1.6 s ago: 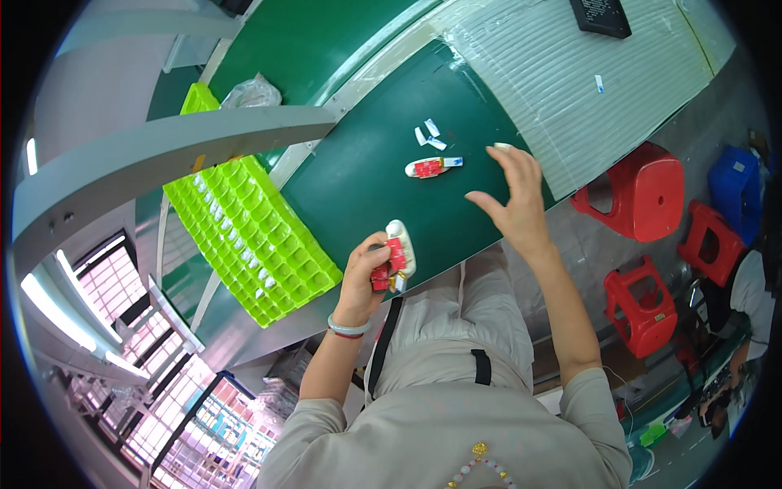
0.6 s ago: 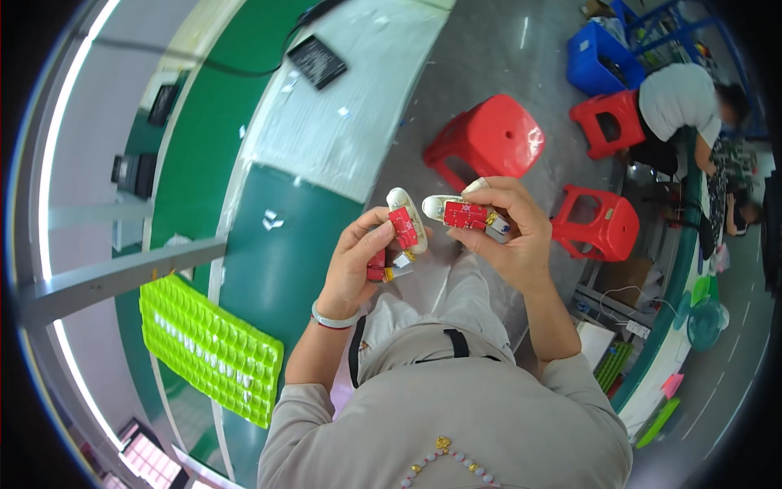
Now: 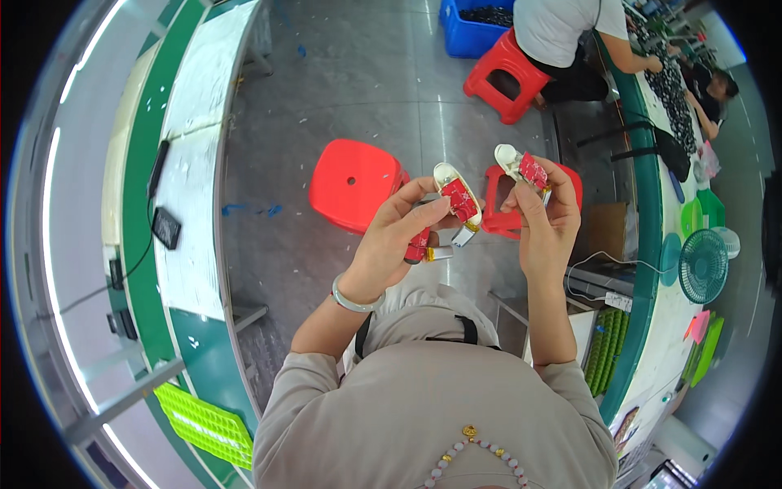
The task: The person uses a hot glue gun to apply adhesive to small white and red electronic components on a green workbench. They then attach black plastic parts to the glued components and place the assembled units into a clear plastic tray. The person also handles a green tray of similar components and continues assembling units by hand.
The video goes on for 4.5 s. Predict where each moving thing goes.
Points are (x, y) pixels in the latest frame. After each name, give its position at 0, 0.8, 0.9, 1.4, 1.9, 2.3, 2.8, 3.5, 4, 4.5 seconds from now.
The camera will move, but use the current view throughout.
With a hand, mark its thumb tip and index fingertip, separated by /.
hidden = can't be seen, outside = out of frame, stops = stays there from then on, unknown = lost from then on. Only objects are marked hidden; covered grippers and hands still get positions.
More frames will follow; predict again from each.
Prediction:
white component with red circuit board and battery: (523, 167) outside outside outside outside outside outside outside outside outside
white component with red circuit board and battery: (457, 197) outside outside outside outside outside outside outside outside outside
black component with red circuit board and battery: (417, 244) outside outside outside outside outside outside outside outside outside
left hand: (439, 198)/(450, 188) outside outside outside outside outside outside outside outside outside
right hand: (516, 188)/(526, 159) outside outside outside outside outside outside outside outside outside

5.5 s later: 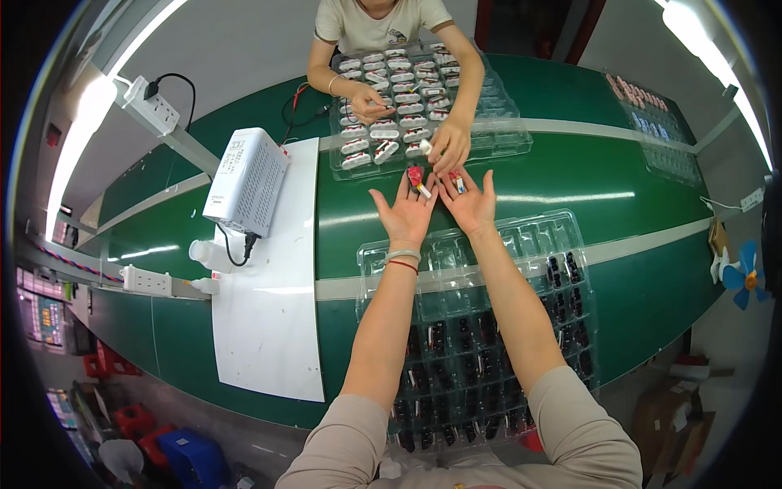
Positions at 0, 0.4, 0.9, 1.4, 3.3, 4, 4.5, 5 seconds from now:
white component with red circuit board and battery: (456, 182) (445, 172) (448, 167) (444, 170) (443, 169) (446, 169) (447, 168) (454, 162)
black component with red circuit board and battery: (415, 177) (414, 179) (418, 177) (417, 178) (412, 180) (416, 179) (423, 180) (458, 183)
left hand: (368, 189)/(411, 169) (374, 186)/(412, 173) (383, 182)/(415, 170) (385, 181)/(416, 170) stops
right hand: (493, 169)/(455, 165) (469, 172)/(454, 170) (464, 173)/(451, 166) (461, 175)/(449, 167) (473, 171)/(450, 169) stops

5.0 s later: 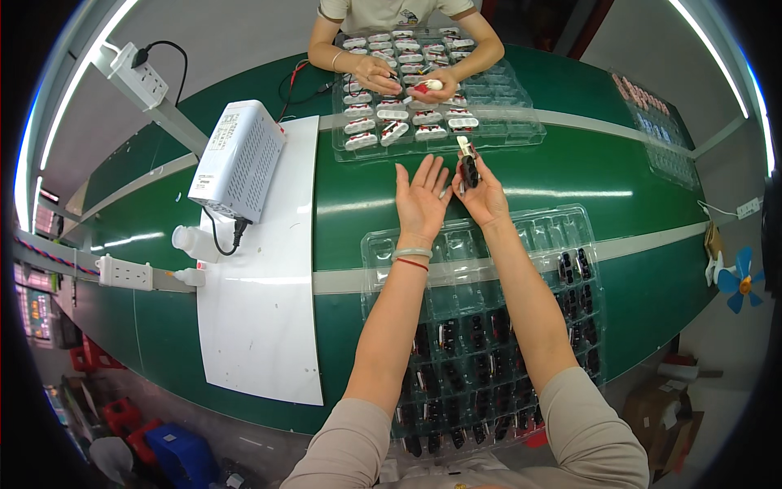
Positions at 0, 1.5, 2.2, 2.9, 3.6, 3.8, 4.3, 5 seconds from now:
white component with red circuit board and battery: (464, 149) (496, 169) (445, 193) (377, 303) (374, 318) (371, 319) (360, 323) (360, 318)
black component with red circuit board and battery: (469, 171) (507, 163) (518, 170) (498, 178) stops
left hand: (398, 166)/(434, 156) (438, 167)/(445, 162) (433, 191)/(448, 180) (366, 261)/(385, 278) (384, 285)/(406, 282) (379, 289)/(401, 286) (370, 289)/(389, 290) (356, 277)/(376, 268)
right hand: (482, 159)/(469, 152) (515, 145)/(503, 147) (519, 153)/(512, 155) (411, 276)/(399, 258) (403, 285)/(395, 274) (402, 286)/(394, 277) (399, 290)/(385, 276) (398, 301)/(387, 289)

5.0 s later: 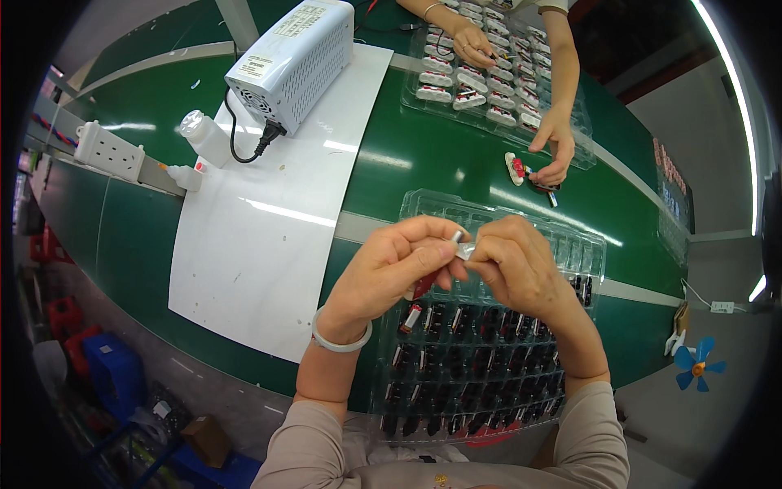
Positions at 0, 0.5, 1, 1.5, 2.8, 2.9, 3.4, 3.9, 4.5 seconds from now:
white component with red circuit board and battery: (422, 284) (387, 242) (312, 397) (375, 319) (480, 250) (480, 248) (492, 249) (499, 256) (498, 247)
small white adhesive backing strip: (466, 251) (428, 295) (398, 328) (411, 378) hidden hidden hidden hidden hidden
left hand: (440, 237)/(455, 233) (353, 190)/(381, 180) (212, 382)/(233, 408) (305, 241)/(348, 224) (487, 266)/(489, 230) (488, 264)/(489, 228) (477, 253)/(493, 229) (489, 281)/(505, 238) (470, 245)/(489, 226)
right hand: (466, 276)/(470, 261) (468, 263)/(477, 253) (365, 324)/(369, 316) (537, 208)/(550, 194) (520, 282)/(521, 247) (518, 283)/(522, 256) (499, 284)/(516, 271) (503, 283)/(527, 264) (501, 269)/(532, 239)

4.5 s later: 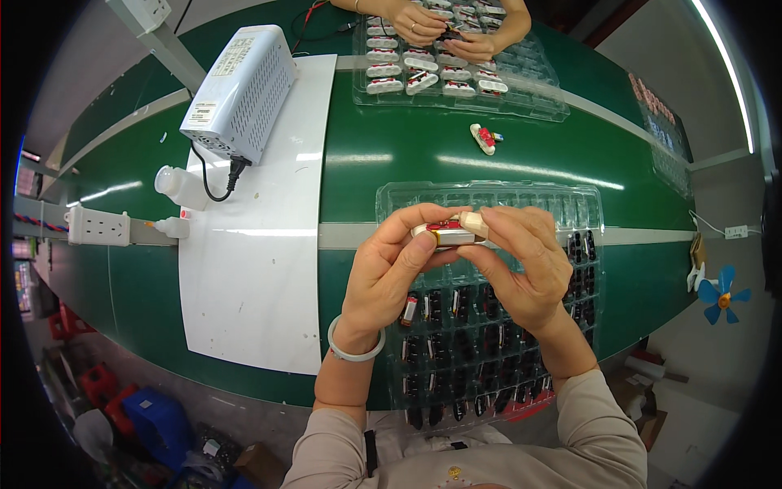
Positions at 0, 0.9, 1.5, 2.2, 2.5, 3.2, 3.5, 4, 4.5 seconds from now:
white component with red circuit board and battery: (484, 138) (484, 138) (484, 138) (484, 138) (484, 138) (433, 211) (411, 228) (406, 279) (410, 302)
white component with red circuit board and battery: (447, 231) (448, 230) (439, 225) (450, 235) (435, 226) (439, 265) stops
white and blue 3M backing strip: hidden hidden hidden hidden hidden hidden (457, 220) (457, 256) (454, 254)
left hand: (427, 233)/(446, 208) (427, 234)/(450, 206) (416, 226)/(437, 206) (450, 261)/(443, 207) (443, 231)/(442, 210) (449, 221)/(424, 175) (443, 234)/(437, 204) (464, 273)/(451, 247) (455, 280)/(445, 258)
right hand: (469, 249)/(486, 213) (471, 246)/(485, 210) (459, 248)/(465, 215) (459, 261)/(470, 200) (463, 214)/(467, 178) (452, 223)/(449, 190) (473, 229)/(477, 206) (475, 258)/(474, 241) (463, 260)/(468, 245)

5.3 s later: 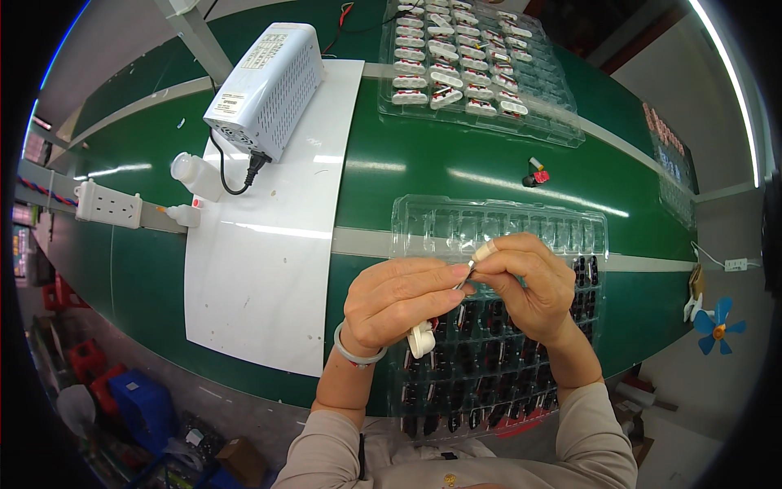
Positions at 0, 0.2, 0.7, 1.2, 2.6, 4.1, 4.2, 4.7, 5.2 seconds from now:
white component with red circuit board and battery: (422, 337) (426, 339) (293, 247) (382, 237) (458, 244) (463, 249) (459, 247) (452, 253) (459, 256)
white and blue 3M backing strip: (469, 268) (469, 267) (395, 275) (337, 281) stops
left hand: (460, 303)/(459, 290) (461, 303)/(461, 289) (363, 230)/(321, 209) (410, 247)/(416, 204) (452, 270)/(468, 216) (460, 275)/(477, 221) (456, 275)/(473, 219) (459, 271)/(460, 231) (462, 264)/(463, 247)
right hand: (476, 275)/(483, 261) (478, 272)/(482, 258) (422, 282)/(422, 271) (451, 263)/(448, 246) (491, 251)/(487, 239) (480, 276)/(481, 249) (478, 275)/(478, 250) (475, 264)/(486, 243) (488, 267)/(496, 221)

